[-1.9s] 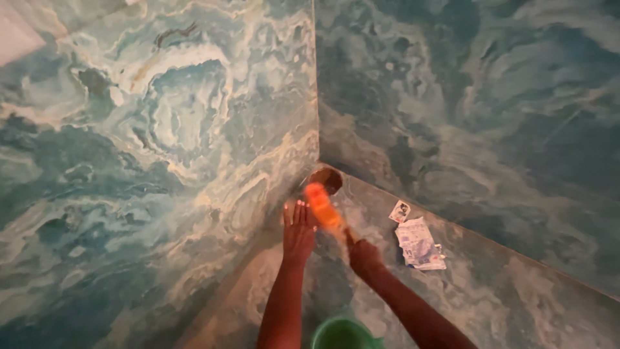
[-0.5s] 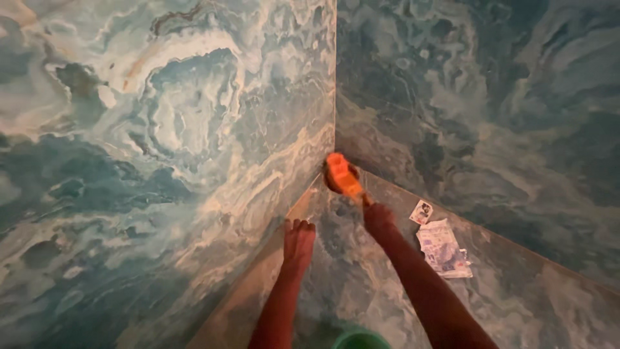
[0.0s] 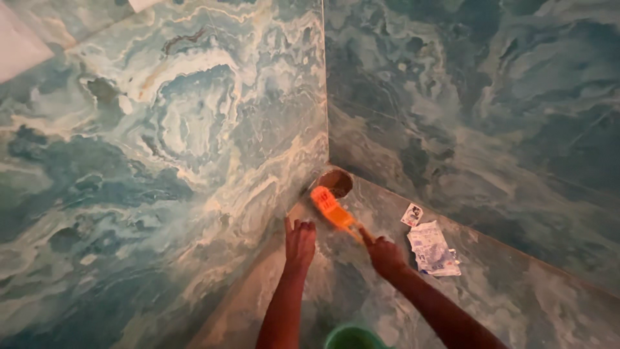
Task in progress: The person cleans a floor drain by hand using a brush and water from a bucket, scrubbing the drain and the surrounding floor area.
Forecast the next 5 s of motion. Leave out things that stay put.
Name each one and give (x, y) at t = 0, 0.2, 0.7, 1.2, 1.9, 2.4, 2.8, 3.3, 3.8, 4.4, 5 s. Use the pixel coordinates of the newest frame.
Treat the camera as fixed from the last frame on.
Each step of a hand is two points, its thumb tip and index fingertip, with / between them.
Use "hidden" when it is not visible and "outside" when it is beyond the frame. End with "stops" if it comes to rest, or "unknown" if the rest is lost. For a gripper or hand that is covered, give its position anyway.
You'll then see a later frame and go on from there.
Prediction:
orange long-handled scrub brush: (340, 217) (361, 203) (336, 228) (391, 202) (352, 181) (326, 210) (319, 216) (320, 223) (330, 205) (372, 200) (353, 223)
left hand: (308, 232)/(311, 228) (307, 234)/(311, 225) (306, 232)/(307, 214) (302, 239)/(305, 221) (309, 235)/(311, 220) (298, 230)/(298, 212) (279, 238)/(282, 212) (280, 242)/(282, 215) (291, 239)/(294, 214) (313, 236)/(317, 210) (314, 235)/(315, 211)
right hand: (377, 252)/(364, 224) (393, 234)/(381, 209) (372, 265)/(362, 235) (416, 238)/(411, 213) (375, 214)/(368, 190) (342, 250)/(342, 220) (348, 253)/(341, 226) (356, 264)/(344, 232) (355, 241)/(349, 213) (398, 232)/(391, 205) (392, 258)/(379, 231)

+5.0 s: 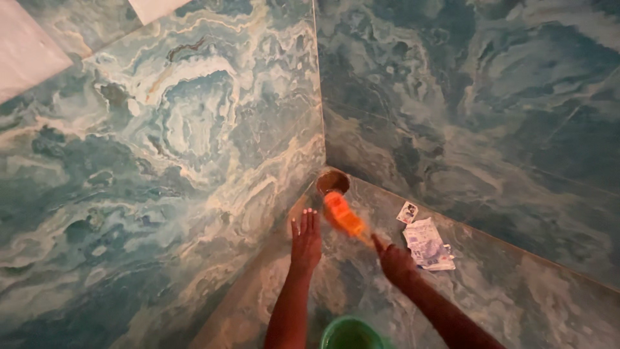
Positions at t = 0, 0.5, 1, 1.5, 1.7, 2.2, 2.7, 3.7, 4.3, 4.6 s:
orange long-handled scrub brush: (352, 224) (377, 216) (370, 202) (369, 213) (369, 221) (371, 198) (373, 196) (345, 185) (313, 216) (319, 214)
small white printed sachet: hidden hidden hidden hidden hidden hidden hidden (318, 182) (353, 199) (365, 206)
left hand: (313, 235)/(314, 212) (303, 239)/(302, 215) (316, 241)/(314, 216) (320, 203)/(320, 197) (319, 197)/(317, 195) (320, 192)/(317, 192) (330, 191)/(324, 188) (305, 188)/(305, 187) (342, 196)/(343, 198) (348, 197)/(348, 181)
right hand: (390, 258)/(377, 232) (400, 253)/(395, 228) (401, 237)/(392, 211) (408, 254)/(396, 226) (411, 262)/(396, 234) (406, 239)/(395, 211) (410, 238)/(399, 207) (366, 217)/(364, 194) (353, 257)/(343, 229) (358, 256)/(350, 230)

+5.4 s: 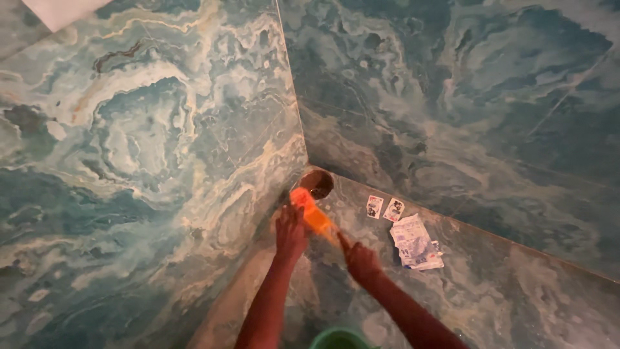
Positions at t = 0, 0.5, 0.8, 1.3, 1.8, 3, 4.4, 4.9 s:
orange long-handled scrub brush: (317, 220) (344, 221) (330, 222) (332, 247) (342, 205) (329, 195) (350, 196) (341, 192)
left hand: (302, 231)/(300, 206) (289, 239)/(292, 223) (292, 242)/(295, 223) (280, 233)/(291, 214) (290, 240)/(298, 220) (316, 204)/(309, 178) (288, 206)/(292, 184) (293, 208)/(296, 186)
right hand: (355, 258)/(345, 230) (372, 265)/(365, 236) (361, 256)/(351, 233) (361, 292)/(357, 259) (369, 238)/(363, 211) (362, 239)/(357, 214) (383, 242)/(377, 214) (370, 232)/(364, 209)

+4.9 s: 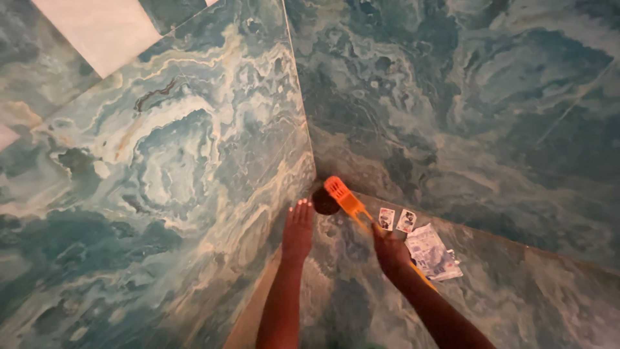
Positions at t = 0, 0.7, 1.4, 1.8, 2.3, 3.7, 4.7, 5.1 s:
orange long-handled scrub brush: (352, 206) (356, 206) (321, 223) (332, 206) (348, 212) (330, 215) (348, 211) (338, 197)
left hand: (306, 225)/(308, 203) (301, 229)/(303, 207) (295, 225)/(295, 205) (294, 227)/(294, 207) (296, 229)/(299, 206) (291, 233)/(298, 209) (300, 235)/(304, 212) (296, 232)/(300, 211)
right hand: (384, 245)/(376, 222) (395, 254)/(386, 224) (354, 267)/(345, 236) (365, 240)/(355, 215) (377, 256)/(370, 230) (363, 257)/(365, 248) (382, 248)/(381, 240) (369, 231)/(368, 225)

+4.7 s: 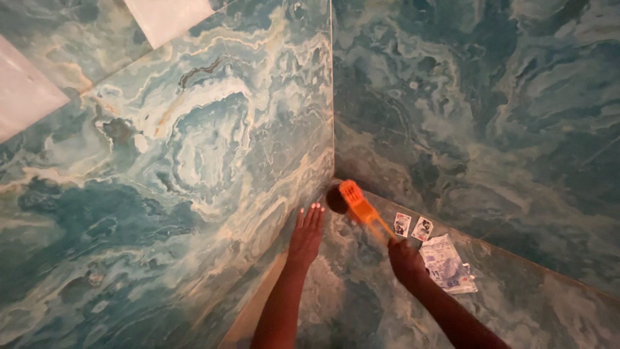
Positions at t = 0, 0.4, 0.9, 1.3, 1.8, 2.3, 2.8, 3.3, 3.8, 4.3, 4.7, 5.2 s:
orange long-handled scrub brush: (364, 211) (355, 196) (333, 233) (362, 224) (398, 224) (361, 201) (344, 209) (364, 202) (349, 220) (355, 198) (341, 206) (365, 199)
left hand: (314, 231)/(321, 208) (311, 228)/(317, 207) (307, 236)/(312, 214) (309, 253)/(316, 230) (314, 255)/(324, 227) (317, 249)/(325, 224) (311, 254)/(319, 225) (313, 251)/(319, 224) (311, 253)/(320, 226) (308, 254)/(316, 227) (315, 251)/(318, 227) (315, 254)/(320, 228)
right hand: (396, 252)/(396, 244) (384, 234)/(383, 227) (373, 281)/(368, 266) (397, 260)/(397, 255) (430, 265)/(431, 254) (392, 234)/(393, 232) (368, 251)/(368, 242) (391, 236)/(393, 235) (384, 261)/(381, 249) (381, 235)/(382, 228) (363, 251)/(363, 239) (393, 233)/(396, 231)

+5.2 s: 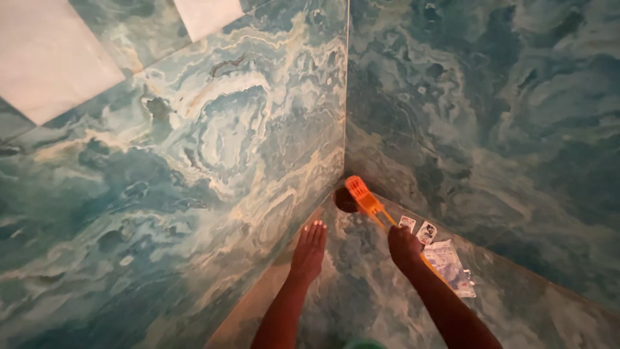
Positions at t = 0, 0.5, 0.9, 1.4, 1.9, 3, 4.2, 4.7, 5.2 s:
orange long-handled scrub brush: (369, 203) (350, 205) (364, 200) (355, 221) (360, 198) (371, 218) (364, 205) (354, 216) (362, 203)
left hand: (316, 251)/(324, 225) (320, 245)/(325, 223) (322, 249)/(327, 225) (324, 248)/(330, 226) (329, 251)/(330, 229) (310, 271)/(310, 241) (361, 230)/(350, 204) (350, 230)/(338, 202) (385, 237)/(377, 210)
right hand: (394, 238)/(398, 236) (370, 243)/(371, 236) (388, 229)/(390, 226) (385, 272)/(385, 263) (385, 234)/(387, 231) (400, 262)/(401, 255) (393, 242)/(395, 236) (383, 256)/(382, 245) (378, 245)/(380, 237)

